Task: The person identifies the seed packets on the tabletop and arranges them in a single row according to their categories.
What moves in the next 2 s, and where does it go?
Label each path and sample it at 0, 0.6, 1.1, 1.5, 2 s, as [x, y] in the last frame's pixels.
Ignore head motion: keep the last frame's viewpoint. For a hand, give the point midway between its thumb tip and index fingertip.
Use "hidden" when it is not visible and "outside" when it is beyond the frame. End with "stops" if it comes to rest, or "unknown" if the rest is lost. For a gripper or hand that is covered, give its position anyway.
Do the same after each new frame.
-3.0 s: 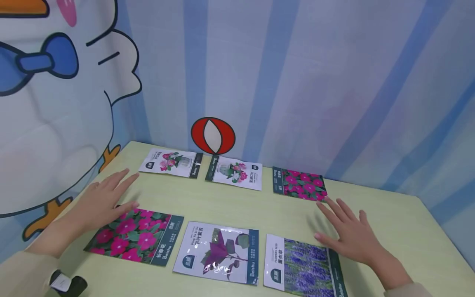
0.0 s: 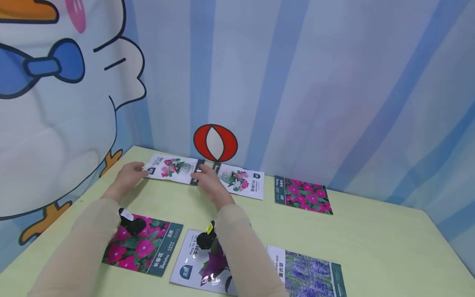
left hand: [152, 167] [150, 165] [148, 160] [151, 154] [156, 154]

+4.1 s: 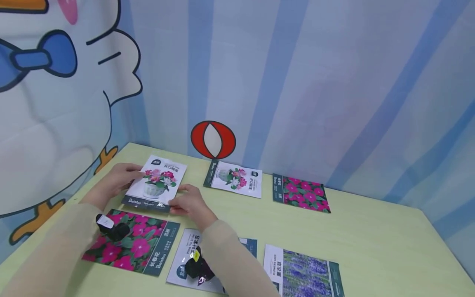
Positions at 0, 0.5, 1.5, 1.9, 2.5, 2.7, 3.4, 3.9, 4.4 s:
white lotus seed packet: [157, 182] [150, 187] stops
right hand: [176, 192] [171, 195] [178, 190] [196, 176] [235, 169] [245, 169] [263, 175] stops

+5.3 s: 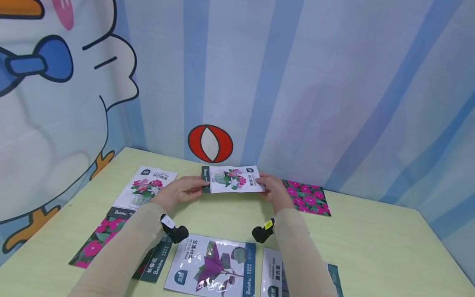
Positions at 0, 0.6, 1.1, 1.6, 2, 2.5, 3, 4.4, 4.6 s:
white lotus seed packet: [232, 179] [230, 191] [221, 206] [217, 202] [204, 197] [193, 197] [187, 200] stops
left hand: [209, 179] [209, 182] [217, 190] [212, 186] [201, 184] [189, 183] [181, 188] [198, 177] [205, 178]
right hand: [254, 174] [250, 176] [238, 177] [234, 176] [224, 190] [214, 195] [212, 196] [231, 190] [242, 190]

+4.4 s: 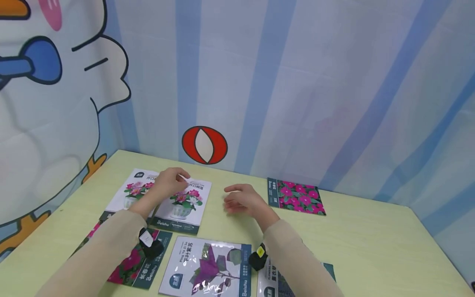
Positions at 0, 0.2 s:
right hand: [226, 191] [237, 191]

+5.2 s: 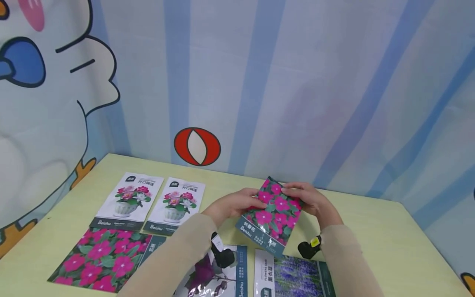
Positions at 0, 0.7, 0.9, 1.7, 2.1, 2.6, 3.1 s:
pink periwinkle seed packet: [270, 215] [250, 203] [244, 203] [228, 210] [226, 212] [223, 214] [223, 215]
left hand: [266, 197] [246, 188] [239, 187] [218, 190] [214, 193] [211, 194] [209, 193]
right hand: [278, 185] [269, 196] [262, 200] [246, 208] stops

